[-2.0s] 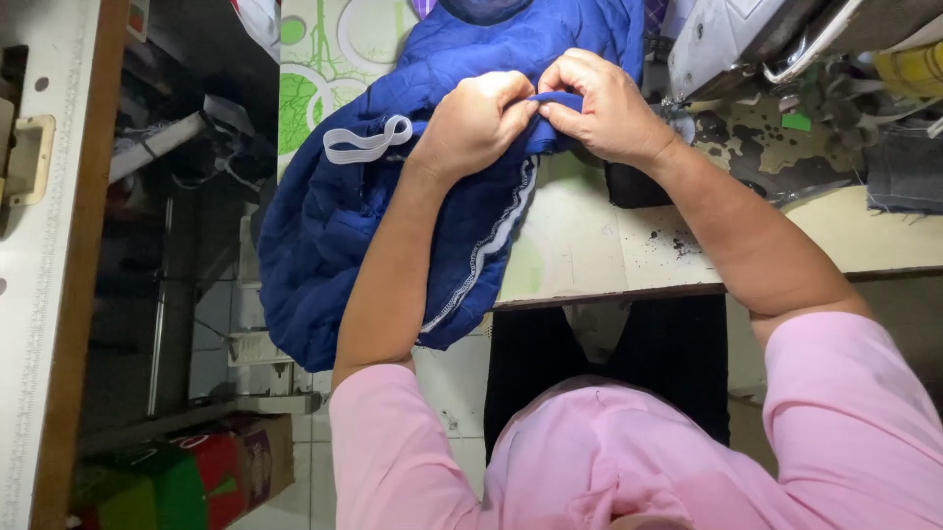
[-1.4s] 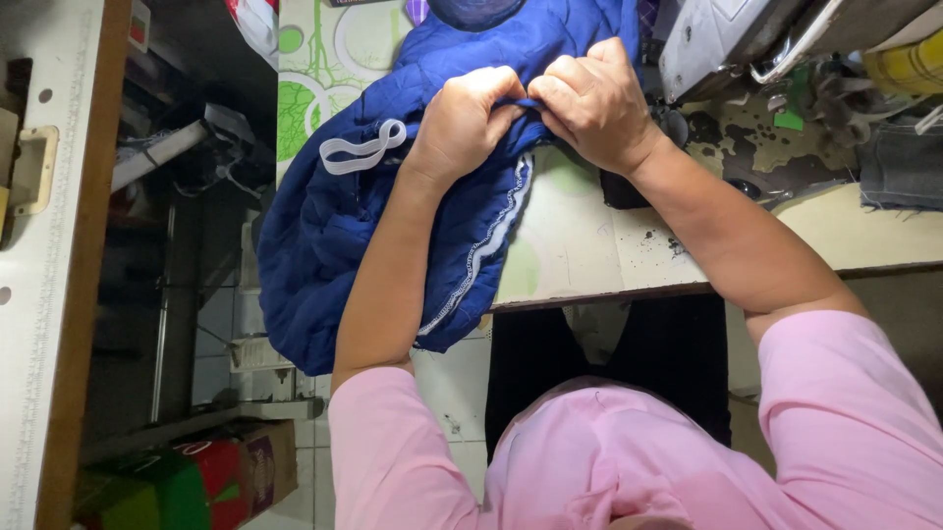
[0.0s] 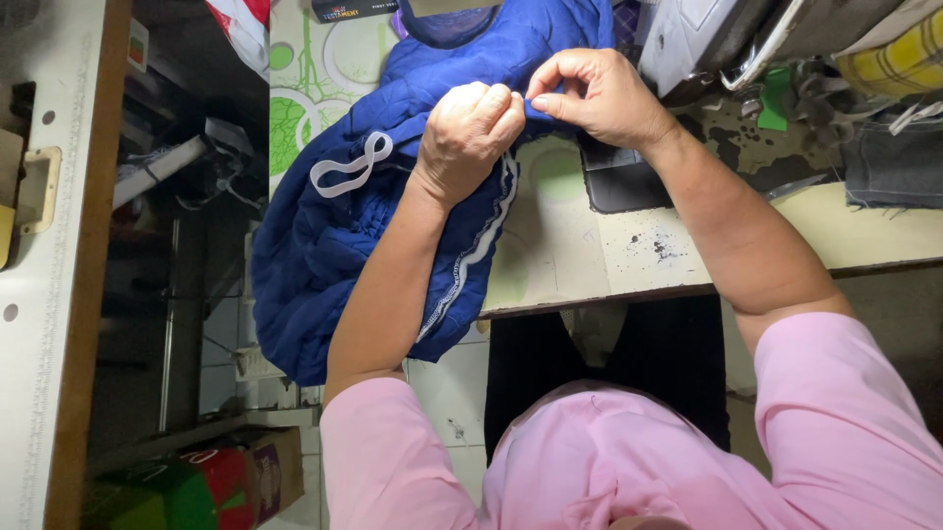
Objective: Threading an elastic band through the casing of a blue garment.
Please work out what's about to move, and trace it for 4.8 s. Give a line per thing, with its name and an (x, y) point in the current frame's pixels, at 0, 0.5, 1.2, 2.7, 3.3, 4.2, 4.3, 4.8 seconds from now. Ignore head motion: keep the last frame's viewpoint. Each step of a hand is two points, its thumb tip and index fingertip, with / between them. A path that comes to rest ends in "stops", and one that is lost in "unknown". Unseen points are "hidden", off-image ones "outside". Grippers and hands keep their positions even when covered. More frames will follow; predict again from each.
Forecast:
blue garment: (417, 180) (412, 179) (411, 181) (411, 179) (421, 174) (474, 80) stops
white elastic band: (352, 166) (355, 163) (358, 159) (352, 157) (341, 171) (368, 147) stops
left hand: (511, 94)/(517, 105) (495, 89)/(499, 115) (510, 110)/(504, 108) (502, 113)/(500, 113) (514, 112)/(516, 115) (510, 112)/(515, 99) (509, 113)/(513, 97) (503, 106)/(505, 92)
right hand: (533, 102)/(533, 101) (534, 96)/(538, 100) (512, 119)/(524, 101) (517, 114)/(519, 114) (522, 118)/(513, 110) (512, 121)/(508, 118) (514, 122)/(509, 120) (511, 115)/(510, 101)

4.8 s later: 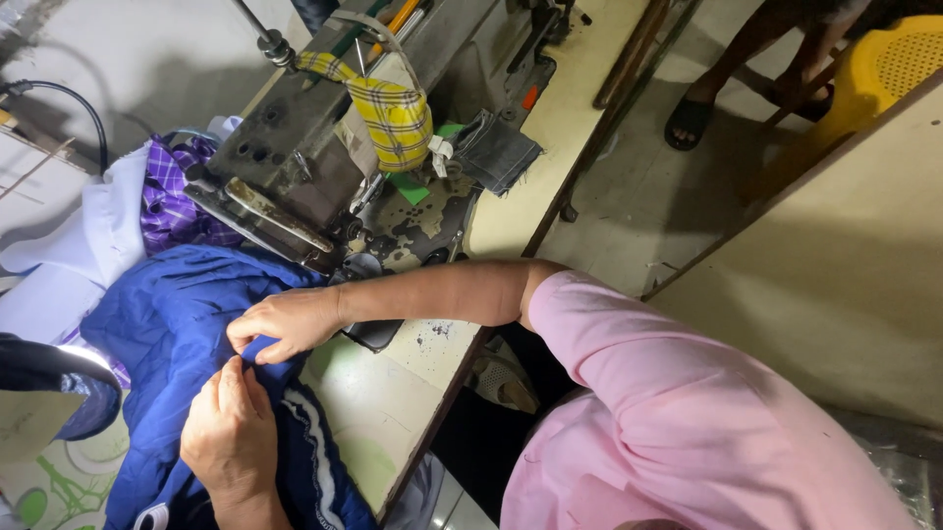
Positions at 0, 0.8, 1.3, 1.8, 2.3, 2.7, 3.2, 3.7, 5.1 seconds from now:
blue garment: (199, 375) (194, 360) stops
right hand: (260, 360)/(250, 353) (244, 358)/(228, 358) (252, 351)/(239, 355) (249, 353)/(237, 351) (253, 356)/(237, 349) (256, 358)/(239, 354) (256, 359)/(242, 353) stops

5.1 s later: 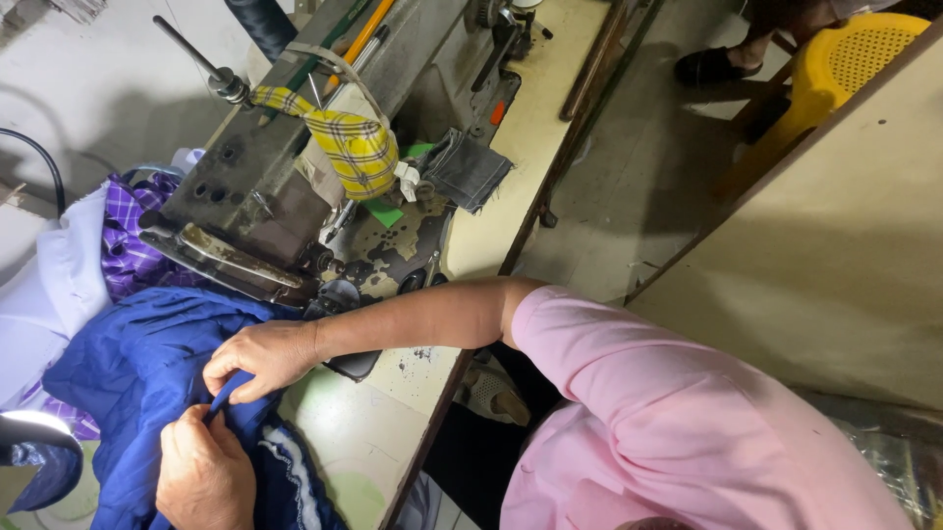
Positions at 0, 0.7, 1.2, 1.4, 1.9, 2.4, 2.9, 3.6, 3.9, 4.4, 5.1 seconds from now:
blue garment: (168, 403) (170, 404) (167, 406) (166, 408) (169, 410) (167, 408) (169, 409) (188, 443) (202, 461) (205, 464) (211, 450)
left hand: (210, 414)/(198, 407) (217, 417)/(201, 409) (221, 414)/(206, 409) (222, 417)/(207, 407) (228, 419)/(212, 408) (211, 423)/(198, 412) (222, 421)/(216, 408) (208, 429)/(210, 416) (218, 425)/(208, 410) (214, 424)/(211, 414) (243, 428)/(239, 415)
right hand: (234, 397)/(225, 398) (238, 392)/(232, 390) (238, 394)/(229, 396) (236, 394)/(231, 398) (239, 395)/(233, 398) (233, 402)/(226, 402) (235, 405)/(236, 412) (231, 413)/(233, 411) (229, 417)/(233, 411) (230, 413)/(224, 414) (255, 415)/(251, 416)

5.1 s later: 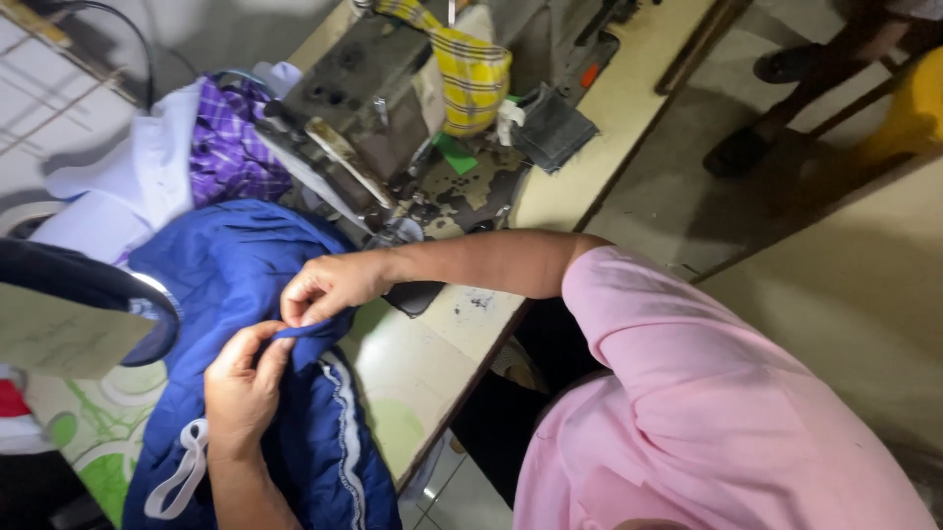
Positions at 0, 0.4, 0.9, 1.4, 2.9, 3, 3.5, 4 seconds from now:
blue garment: (258, 353) (246, 403) (256, 457) (247, 462) (238, 450) (239, 449) (235, 455) (233, 456)
white elastic band: (181, 471) (194, 469) (190, 461) (184, 464) (215, 440) (216, 440) (214, 447) (207, 455)
left hand: (287, 340)/(285, 328) (300, 347)/(300, 344) (290, 352)/(291, 347) (280, 358)/(284, 353) stops

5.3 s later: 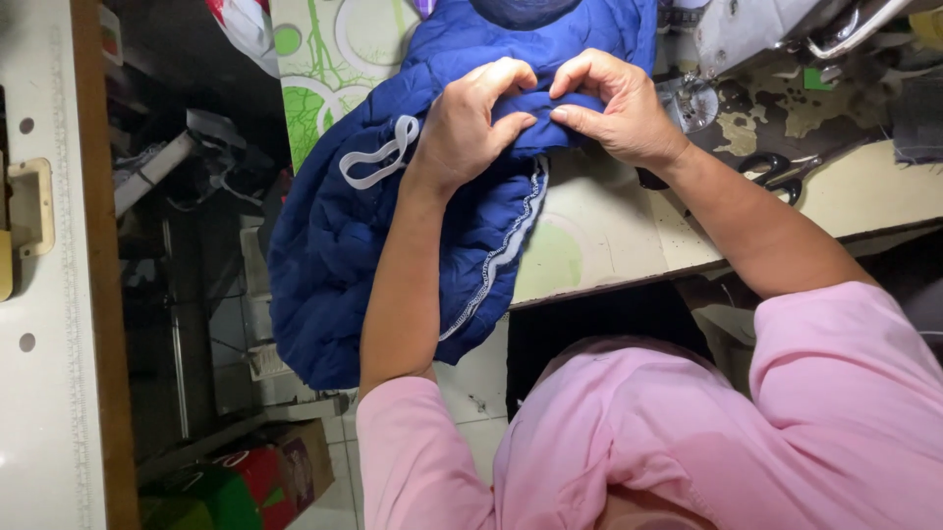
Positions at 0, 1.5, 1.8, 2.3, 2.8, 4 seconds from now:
blue garment: (442, 191) (411, 186) (397, 177) (388, 172) (395, 187) (390, 160)
white elastic band: (380, 156) (353, 141) (337, 140) (335, 132) (360, 134) (364, 130)
left hand: (532, 121)/(533, 89) (493, 100)/(482, 82) (481, 85)/(471, 85) (454, 56)/(455, 60) (463, 67)/(464, 62) (470, 77)/(462, 83)
right hand: (550, 110)/(554, 94) (516, 83)/(523, 88) (492, 81)/(496, 81) (476, 51)/(489, 19) (498, 69)/(501, 44) (488, 75)/(492, 63)

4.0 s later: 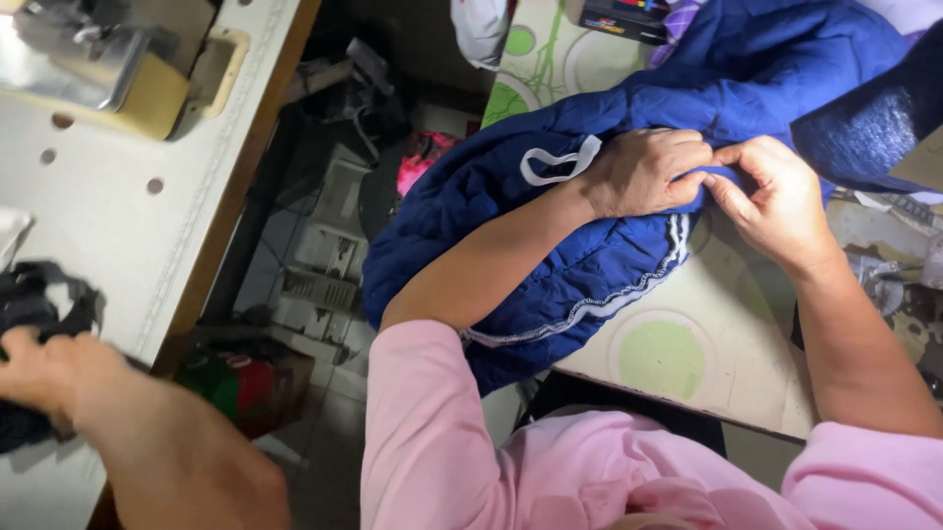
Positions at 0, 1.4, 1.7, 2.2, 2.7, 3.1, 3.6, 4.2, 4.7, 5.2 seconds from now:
blue garment: (567, 199) (576, 193) (573, 211) (565, 233) (574, 220) (579, 223) stops
white elastic band: (560, 162) (591, 157) (587, 164) (558, 192) (553, 188) (565, 192) (572, 199) (559, 190) stops
left hand: (697, 170)/(687, 172) (713, 142)/(700, 139) (715, 147)/(710, 140) (700, 166)/(697, 165) (687, 159)/(716, 161) (729, 160)/(716, 183) (740, 172)/(722, 198) (702, 193)/(697, 188) (712, 196)/(723, 189) (727, 184)/(718, 181)
right hand: (708, 174)/(716, 164) (709, 143)/(720, 135) (711, 146)/(723, 139) (731, 168)/(726, 164) (726, 172)/(723, 179) (726, 186)/(743, 184) (729, 184)/(732, 179) (733, 185)/(732, 181) (728, 182)/(736, 172) (728, 185)/(731, 179)

